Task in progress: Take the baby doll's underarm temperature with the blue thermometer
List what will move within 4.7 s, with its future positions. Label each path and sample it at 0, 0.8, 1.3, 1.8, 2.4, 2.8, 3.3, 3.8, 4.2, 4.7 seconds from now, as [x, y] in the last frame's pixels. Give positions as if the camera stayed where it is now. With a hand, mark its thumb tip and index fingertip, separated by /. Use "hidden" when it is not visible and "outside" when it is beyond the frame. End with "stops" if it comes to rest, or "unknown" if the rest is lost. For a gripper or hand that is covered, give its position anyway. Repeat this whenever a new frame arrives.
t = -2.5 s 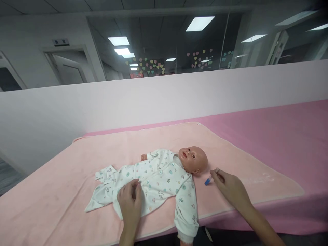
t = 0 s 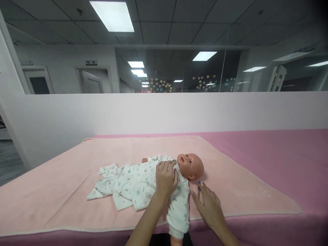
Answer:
blue-tipped thermometer: [200, 184] [200, 194] stops
left hand: [175, 171]/[177, 166] [170, 171]/[172, 170] [169, 170]/[169, 173] [169, 172]/[170, 170] [161, 176]/[162, 172] [161, 175]/[162, 173] [164, 176]/[162, 171] [159, 177]/[162, 175] [147, 181]/[150, 178] [147, 180]/[149, 178]
right hand: [194, 193]/[197, 184] [175, 173]/[169, 167] [175, 170]/[171, 165] [177, 169]/[174, 166] [176, 168]/[175, 165] [176, 168]/[174, 165] [176, 169]/[171, 167] stops

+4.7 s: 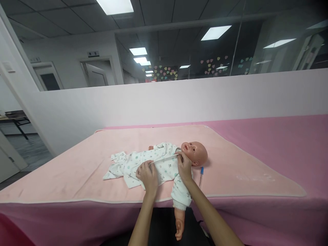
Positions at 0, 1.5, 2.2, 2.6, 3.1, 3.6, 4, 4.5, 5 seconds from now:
blue-tipped thermometer: [201, 178] [201, 178] [201, 178] [202, 175] [205, 171] hidden hidden hidden hidden
left hand: [152, 164]/[154, 163] [154, 163]/[153, 162] [162, 151]/[164, 148] [176, 156]/[176, 153] [159, 140]/[158, 144] [167, 137]/[165, 137] [149, 144]/[151, 142] [152, 154]/[153, 154] [161, 141]/[161, 140]
right hand: [179, 156]/[175, 154] [180, 156]/[175, 154] [189, 164]/[185, 157] [203, 186]/[200, 186] [220, 177]/[214, 174] [171, 141]/[168, 138] [173, 144]/[168, 143] [173, 150]/[171, 155] [190, 138]/[188, 142]

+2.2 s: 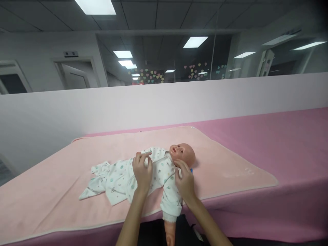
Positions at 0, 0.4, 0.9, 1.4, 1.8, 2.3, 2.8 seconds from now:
blue-tipped thermometer: [192, 172] [192, 179] [195, 175] hidden hidden hidden hidden
white patterned baby shirt: [156, 174] [153, 175] [153, 170] [149, 175] [148, 177] [149, 176] [153, 169]
left hand: [149, 158]/[152, 154] [165, 162]/[164, 158] [146, 146]/[146, 150] [154, 142]/[153, 142] [136, 151]/[138, 149] [139, 163]/[140, 163] [148, 147]/[148, 146]
right hand: [178, 169]/[173, 162] [194, 190]/[190, 191] [209, 181]/[203, 178] [160, 146]/[157, 142] [161, 149]/[156, 148] [161, 156]/[160, 161] [178, 142]/[177, 146]

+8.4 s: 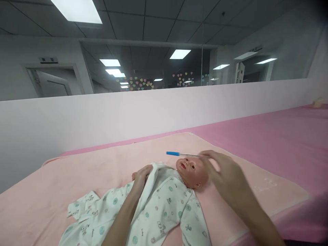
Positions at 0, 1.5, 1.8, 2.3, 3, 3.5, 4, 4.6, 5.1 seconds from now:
blue-tipped thermometer: [183, 154] [219, 197] stops
white patterned baby shirt: [161, 204] [157, 210] stops
left hand: [151, 166]/[155, 171] [170, 178]/[172, 177] [165, 171]/[165, 170] [171, 179]/[173, 176] [171, 179]/[172, 178] [171, 183]/[174, 177] [168, 180]/[171, 179] [171, 179]/[171, 180] [169, 176]/[171, 180]
right hand: [203, 159]/[198, 161] [177, 184]/[171, 178] [178, 187]/[174, 184] [175, 182]/[174, 181] [172, 183]/[170, 183] [172, 181]/[171, 179] [173, 182]/[169, 180] [175, 180]/[173, 180] [172, 182]/[170, 179]

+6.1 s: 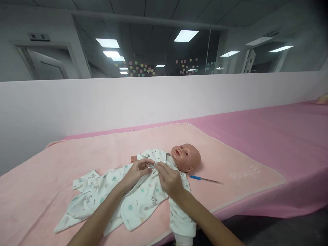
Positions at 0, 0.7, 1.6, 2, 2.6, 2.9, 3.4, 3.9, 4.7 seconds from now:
left hand: [153, 169]/[155, 164] [152, 168]/[154, 164] [153, 174]/[144, 183] [146, 182]/[136, 188] [155, 173]/[153, 174] [151, 175]/[153, 174] stops
right hand: [162, 171]/[153, 168] [157, 174]/[155, 175] [157, 171]/[156, 173] stops

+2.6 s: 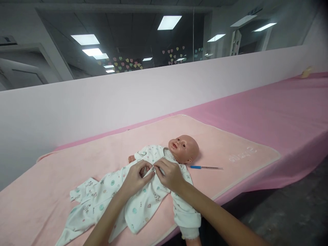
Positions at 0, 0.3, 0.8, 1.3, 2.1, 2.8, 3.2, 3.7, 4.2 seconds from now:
left hand: [153, 171]/[152, 172] [150, 174]/[152, 173] [150, 173]/[150, 173] [152, 172]/[151, 171] [150, 172]/[150, 172] [149, 173]/[151, 172] [149, 172]/[151, 172] [150, 172]/[150, 174] [150, 174]/[143, 180]

